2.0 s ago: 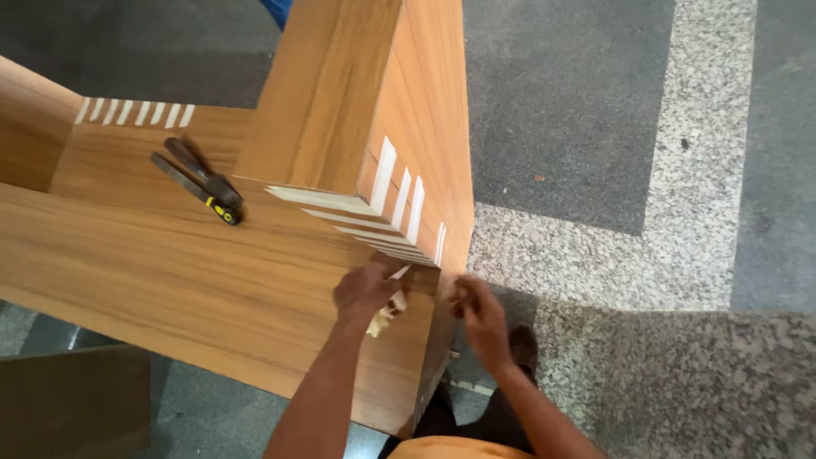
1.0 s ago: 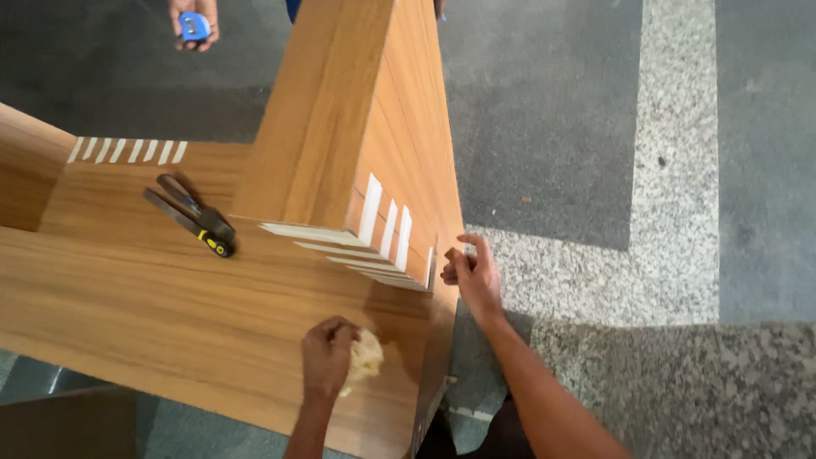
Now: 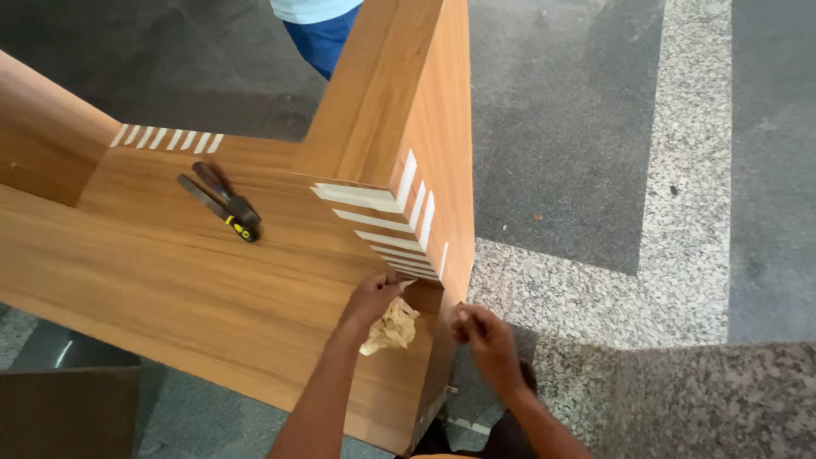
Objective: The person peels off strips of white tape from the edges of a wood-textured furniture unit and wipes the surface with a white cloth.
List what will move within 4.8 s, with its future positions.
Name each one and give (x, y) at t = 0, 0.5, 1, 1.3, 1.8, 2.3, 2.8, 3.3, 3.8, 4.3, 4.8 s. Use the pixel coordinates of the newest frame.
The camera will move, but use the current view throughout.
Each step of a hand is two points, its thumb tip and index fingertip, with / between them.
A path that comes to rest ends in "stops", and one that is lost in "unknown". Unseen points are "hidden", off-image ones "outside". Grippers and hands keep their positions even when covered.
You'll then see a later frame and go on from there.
crumpled wad of masking tape: (393, 328) (318, 304) (354, 361) (388, 363) (409, 338) (356, 297) (316, 259) (278, 342) (355, 336) (352, 323) (351, 292)
left hand: (399, 285)/(401, 282) (296, 266)/(290, 270) (334, 331)/(344, 328) (382, 308)/(388, 323) (418, 293)/(417, 295) (340, 255)/(344, 249) (279, 231)/(293, 225) (254, 319)/(259, 292) (363, 293)/(359, 298) (376, 272)/(379, 269) (353, 249)/(361, 245)
right hand: (460, 314)/(454, 309) (459, 251)/(452, 252) (469, 248)/(468, 242) (451, 248)/(448, 253) (432, 333)/(429, 324) (435, 306)/(435, 303) (440, 288)/(444, 287) (432, 286)/(437, 288) (429, 279)/(433, 283) (383, 323)/(383, 313) (448, 269)/(442, 272)

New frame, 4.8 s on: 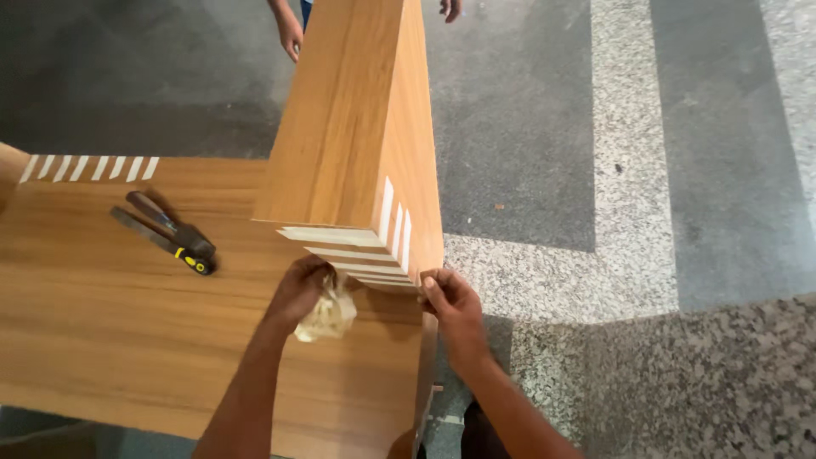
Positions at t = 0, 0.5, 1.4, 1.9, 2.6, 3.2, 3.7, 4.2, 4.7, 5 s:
crumpled wad of masking tape: (328, 314) (324, 308) (321, 344) (367, 314) (298, 292) (365, 310) (339, 283) (307, 302) (343, 334) (355, 354)
left hand: (325, 269)/(332, 263) (294, 278)/(303, 254) (397, 301)/(383, 288) (364, 307)/(347, 299) (271, 267)/(253, 252) (382, 297)/(360, 282) (317, 264)/(306, 255) (273, 265)/(259, 258) (309, 315)/(319, 303) (322, 337)/(335, 312)
right hand: (430, 281)/(424, 284) (413, 295)/(414, 298) (442, 323)/(448, 319) (447, 313)/(448, 311) (409, 295)/(410, 298) (437, 302)/(439, 298) (443, 272)/(436, 276) (424, 224)/(413, 230) (437, 225)/(428, 216) (418, 224)/(408, 237)

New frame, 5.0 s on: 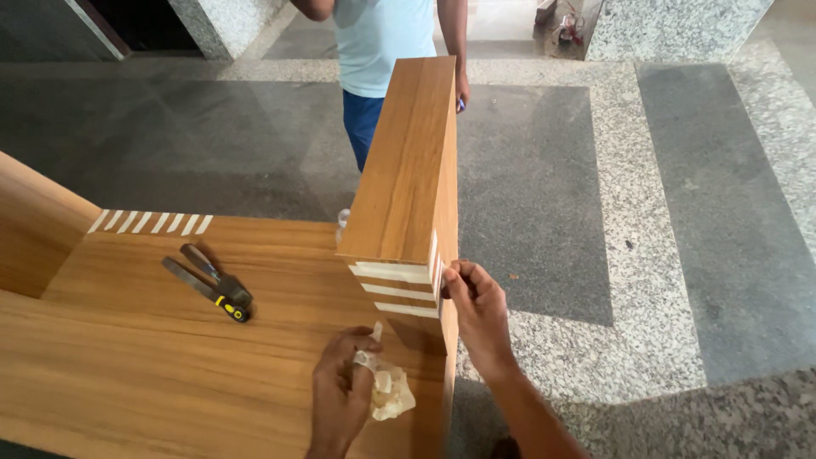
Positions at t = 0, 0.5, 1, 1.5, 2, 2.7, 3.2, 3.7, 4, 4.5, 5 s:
crumpled wad of masking tape: (389, 390) (402, 391) (407, 349) (323, 359) (327, 377) (360, 385) (384, 348) (363, 331) (343, 352) (306, 399) (322, 385)
white tape strip: (399, 292) (399, 292) (399, 292) (399, 292) (399, 292) (399, 292) (402, 318) hidden hidden hidden hidden
white tape strip: (407, 310) (407, 310) (413, 323) (337, 286) hidden hidden hidden hidden hidden hidden hidden
left hand: (359, 372)/(373, 349) (392, 362)/(382, 311) (424, 368)/(388, 313) (286, 336)/(288, 323) (298, 350)/(292, 320) (337, 362)/(312, 301) (365, 342)/(374, 317) (319, 297)/(326, 283) (293, 320)/(292, 307) (251, 363)/(252, 348) (269, 348)/(274, 336)
right hand: (450, 272)/(440, 284) (449, 271)/(442, 275) (427, 372)/(429, 374) (487, 311)/(487, 290) (450, 262)/(438, 274) (448, 271)/(445, 275) (419, 383)/(415, 368) (451, 246)/(442, 252) (447, 246)/(439, 256) (449, 240)/(447, 242) (465, 244)/(451, 239)

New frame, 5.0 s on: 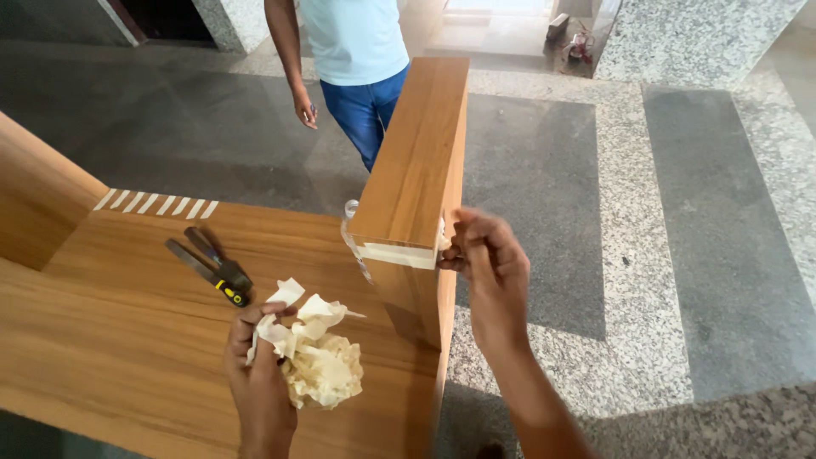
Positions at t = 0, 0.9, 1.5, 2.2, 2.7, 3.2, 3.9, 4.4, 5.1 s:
crumpled wad of masking tape: (321, 365) (353, 380) (336, 357) (266, 381) (324, 406) (468, 348) (636, 281) (567, 171) (433, 107)
white tape strip: (400, 251) (400, 251) (400, 251) (424, 246) (328, 277) hidden hidden hidden hidden
white tape strip: (398, 259) (413, 261) (345, 268) hidden hidden hidden hidden hidden hidden
left hand: (272, 324)/(278, 313) (328, 337)/(331, 294) (317, 299)/(321, 302) (249, 356)/(250, 326) (318, 381)/(319, 355) unknown
right hand: (470, 234)/(457, 229) (450, 295)/(459, 288) (453, 293)/(457, 280) (462, 281)/(462, 293) (352, 322)/(346, 318) (370, 329)/(374, 320) (656, 244)/(653, 250) (552, 149)/(547, 153) (411, 82)/(405, 85)

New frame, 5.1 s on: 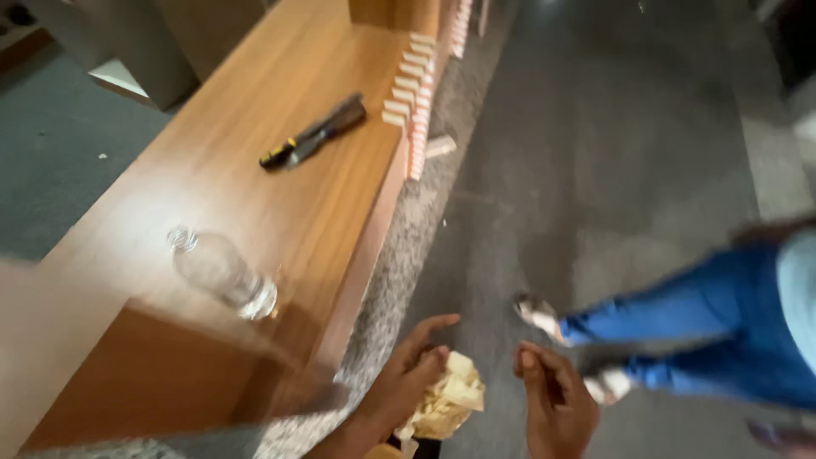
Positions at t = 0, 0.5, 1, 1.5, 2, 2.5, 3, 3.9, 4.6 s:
crumpled wad of masking tape: (445, 397) (434, 190) (385, 148) (365, 139) (362, 130) (363, 126) (361, 125) (428, 177) (391, 110)
left hand: (447, 348)/(458, 326) (423, 157)/(424, 163) (399, 109)/(394, 123) (385, 112)/(379, 117) (384, 111)/(375, 114) (386, 112)/(380, 116) (388, 111)/(383, 116) (426, 153)/(413, 154) (398, 86)/(390, 83)
right hand: (530, 358)/(530, 346) (485, 147)/(480, 150) (385, 100)/(385, 100) (380, 102)/(382, 103) (391, 84)/(391, 88) (396, 82)/(396, 88) (396, 84)/(396, 89) (386, 88)/(387, 88) (385, 78)/(384, 83)

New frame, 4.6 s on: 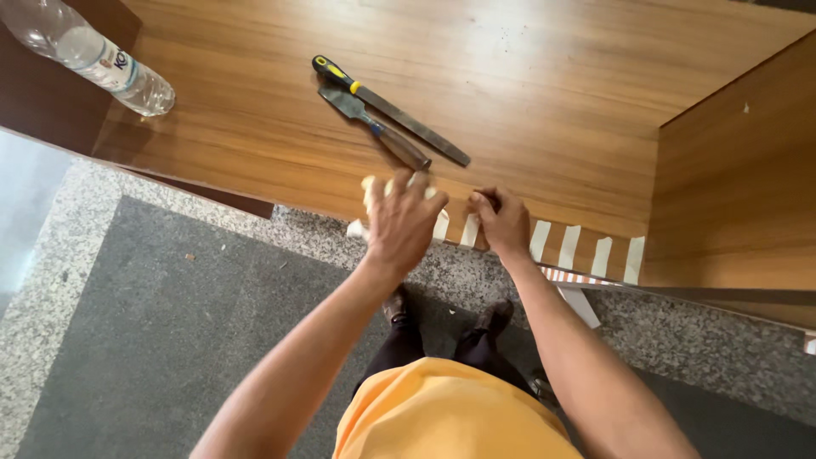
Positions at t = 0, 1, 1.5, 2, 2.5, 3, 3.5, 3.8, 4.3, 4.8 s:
crumpled wad of masking tape: (372, 204) (383, 265) (401, 207) (406, 235) (383, 278) (395, 247) (465, 202) (430, 270) (447, 299) (470, 207)
left hand: (430, 212)/(439, 200) (427, 266)/(425, 249) (450, 226)/(458, 217) (450, 261)/(455, 253) (428, 269)/(426, 245) (460, 259)/(451, 251) (503, 226)/(504, 219) (482, 287)/(482, 279) (468, 281)/(468, 258) (531, 223)/(534, 218)
right hand: (473, 194)/(474, 195) (493, 210)/(498, 216) (488, 210)/(489, 217) (533, 215)/(532, 219) (521, 213)/(528, 221) (528, 214)/(528, 219) (571, 228)/(573, 235) (564, 234)/(569, 237) (564, 221)/(570, 229) (564, 223)/(564, 227)

